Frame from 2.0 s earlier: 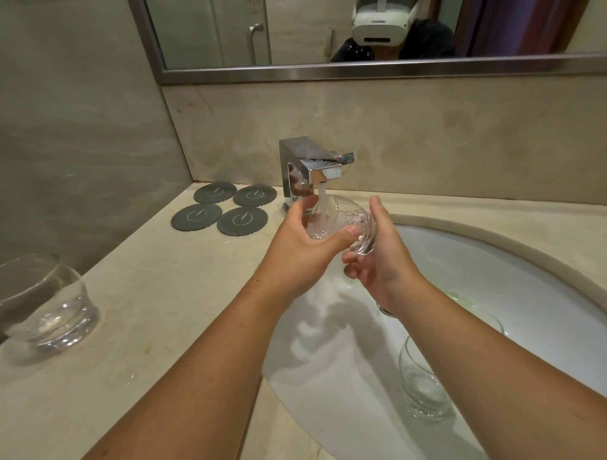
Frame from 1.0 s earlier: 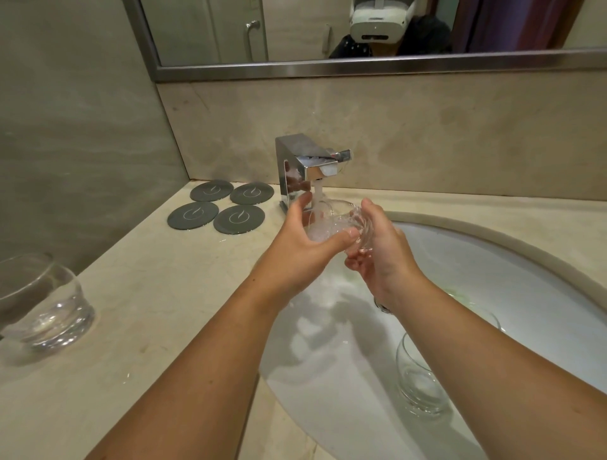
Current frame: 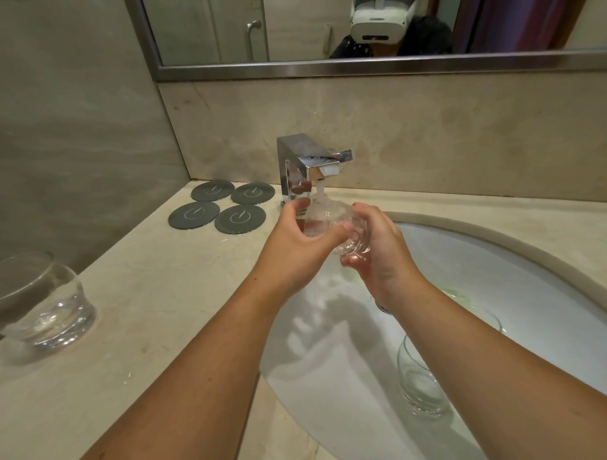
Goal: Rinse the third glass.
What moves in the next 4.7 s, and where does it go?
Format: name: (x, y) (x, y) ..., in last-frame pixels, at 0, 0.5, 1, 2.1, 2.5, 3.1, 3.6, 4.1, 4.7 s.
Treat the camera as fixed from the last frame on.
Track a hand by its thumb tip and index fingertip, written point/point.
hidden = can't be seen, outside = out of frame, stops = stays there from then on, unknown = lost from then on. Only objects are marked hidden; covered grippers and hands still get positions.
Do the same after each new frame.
left hand: (357, 224)/(315, 197) (362, 225)/(311, 192) (358, 241)/(317, 193) (357, 222)/(311, 187) (369, 226)/(316, 190) (363, 234)/(315, 188) (359, 232)/(314, 189) (362, 222)/(309, 194) (345, 214)/(315, 204)
right hand: (352, 207)/(341, 209) (353, 211)/(341, 218) (354, 208)/(334, 225) (358, 199)/(338, 211) (358, 207)/(348, 217) (356, 206)/(341, 221) (361, 205)/(336, 227) (355, 212)/(342, 215) (350, 204)/(353, 203)

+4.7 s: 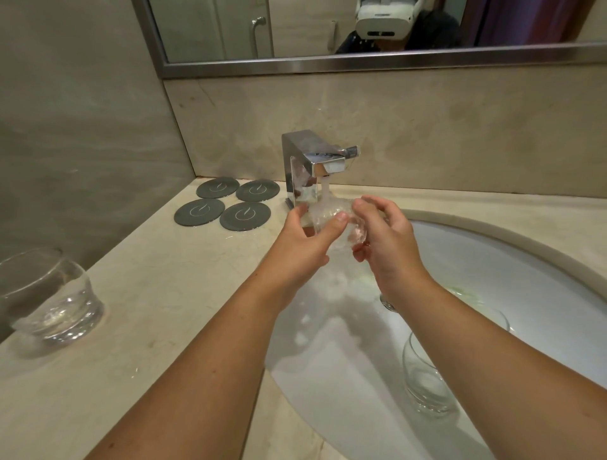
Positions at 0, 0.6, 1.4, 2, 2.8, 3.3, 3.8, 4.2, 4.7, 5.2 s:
clear glass tumbler: (335, 220) (336, 220) (346, 224) (337, 227) (353, 265) (356, 275) (384, 293) (413, 307) (419, 313) (417, 311)
left hand: (351, 211)/(320, 201) (355, 227)/(316, 183) (360, 234)/(323, 187) (341, 213)/(322, 211) (332, 254)/(322, 251) (366, 278)/(325, 242) (407, 295)/(376, 245) (433, 306)/(407, 265) (445, 311)/(408, 267) (349, 287)/(327, 230)
right hand: (355, 201)/(358, 200) (358, 197)/(342, 215) (361, 204)/(347, 219) (347, 194)/(359, 195) (333, 222)/(367, 207) (367, 230)/(350, 263) (442, 219)/(422, 238) (477, 211)/(448, 229) (479, 213)/(451, 234) (350, 228)/(345, 213)

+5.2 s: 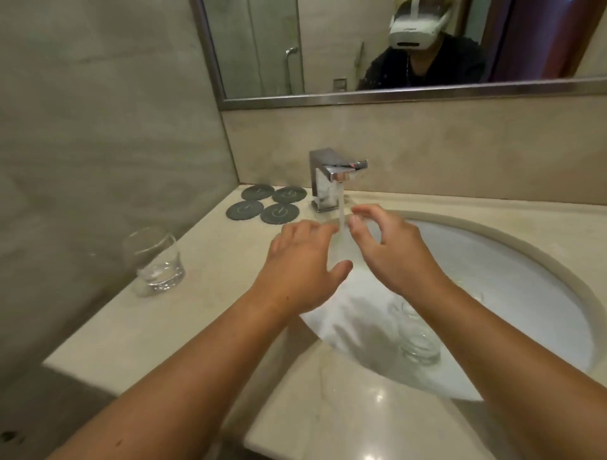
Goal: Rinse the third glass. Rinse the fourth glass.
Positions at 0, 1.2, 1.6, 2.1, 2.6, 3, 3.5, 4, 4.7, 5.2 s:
clear glass tumbler: (155, 260) (169, 252) (271, 219) (325, 211) (338, 219) (341, 229) (341, 225) (338, 226) (337, 219) (337, 220)
left hand: (350, 257)/(337, 220) (174, 249)/(135, 219) (269, 202)/(242, 201) (315, 190)/(301, 209) (320, 216)/(318, 203) (336, 238)/(329, 207) (336, 245)/(345, 204) (351, 236)/(331, 211) (345, 213)/(330, 208) (340, 214)/(324, 201)
right hand: (351, 216)/(350, 208) (200, 263)/(212, 237) (292, 220)/(303, 231) (323, 207)/(329, 213) (322, 215)/(345, 205) (326, 218)/(340, 209) (323, 225)/(328, 211) (343, 205)/(340, 210) (352, 198)/(338, 215) (347, 212)/(345, 196)

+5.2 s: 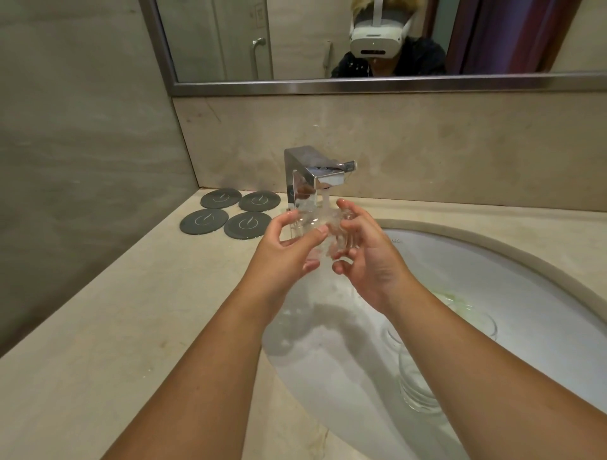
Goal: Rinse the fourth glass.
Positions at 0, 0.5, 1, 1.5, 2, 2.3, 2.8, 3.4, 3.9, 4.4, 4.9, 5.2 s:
left hand: (329, 229)/(308, 211) (333, 227)/(306, 207) (341, 241)/(311, 203) (341, 248)/(307, 209) (335, 222)/(314, 213) (342, 239)/(320, 206) (340, 245)/(317, 203) (344, 242)/(315, 199) (342, 232)/(315, 205) (338, 230)/(318, 212) (346, 235)/(317, 206) (346, 247)/(316, 204)
right hand: (337, 225)/(333, 205) (337, 217)/(332, 205) (344, 207)/(333, 212) (339, 215)/(335, 220) (340, 218)/(336, 223) (346, 207)/(332, 223) (346, 209)/(338, 217) (346, 208)/(340, 218) (345, 210)/(340, 213) (345, 220)/(342, 203) (346, 210)/(339, 210) (344, 212)/(346, 211)

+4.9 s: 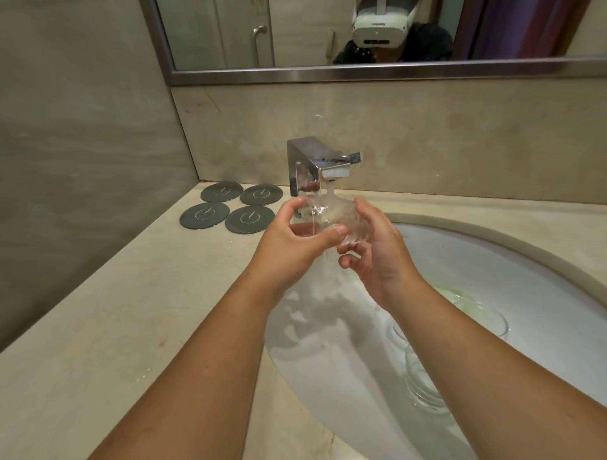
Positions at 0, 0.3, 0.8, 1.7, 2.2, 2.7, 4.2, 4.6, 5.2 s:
left hand: (351, 230)/(322, 199) (351, 242)/(319, 198) (349, 231)/(322, 200) (352, 238)/(327, 199) (351, 232)/(319, 205) (348, 224)/(320, 205) (353, 231)/(323, 193) (345, 215)/(317, 204) (349, 228)/(324, 206)
right hand: (351, 203)/(343, 204) (349, 205)/(351, 204) (347, 209)/(351, 203) (360, 196)/(348, 214) (349, 208)/(351, 200) (346, 213)/(350, 203) (351, 199)/(354, 195) (343, 209)/(347, 200) (347, 207)/(339, 213)

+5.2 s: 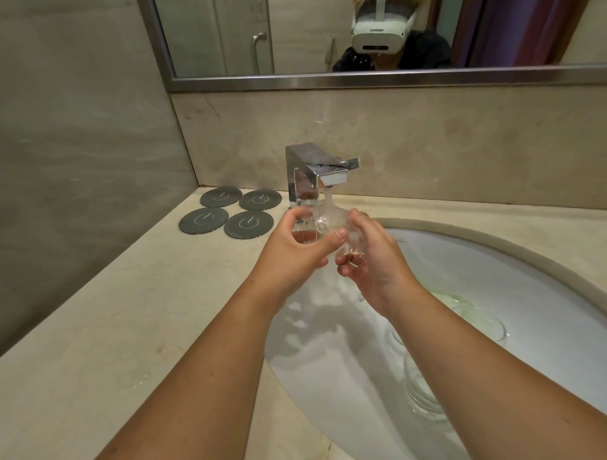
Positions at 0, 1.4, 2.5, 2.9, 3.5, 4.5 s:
clear glass tumbler: (332, 231) (349, 235) stops
left hand: (348, 233)/(322, 212) (371, 232)/(335, 216) (365, 231)/(338, 216) (366, 234)/(341, 219) (363, 234)/(333, 208) (362, 224)/(338, 225)
right hand: (346, 212)/(338, 219) (371, 215)/(360, 225) (378, 204)/(355, 219) (372, 211)/(362, 221) (368, 212)/(359, 223) (371, 216)/(363, 218)

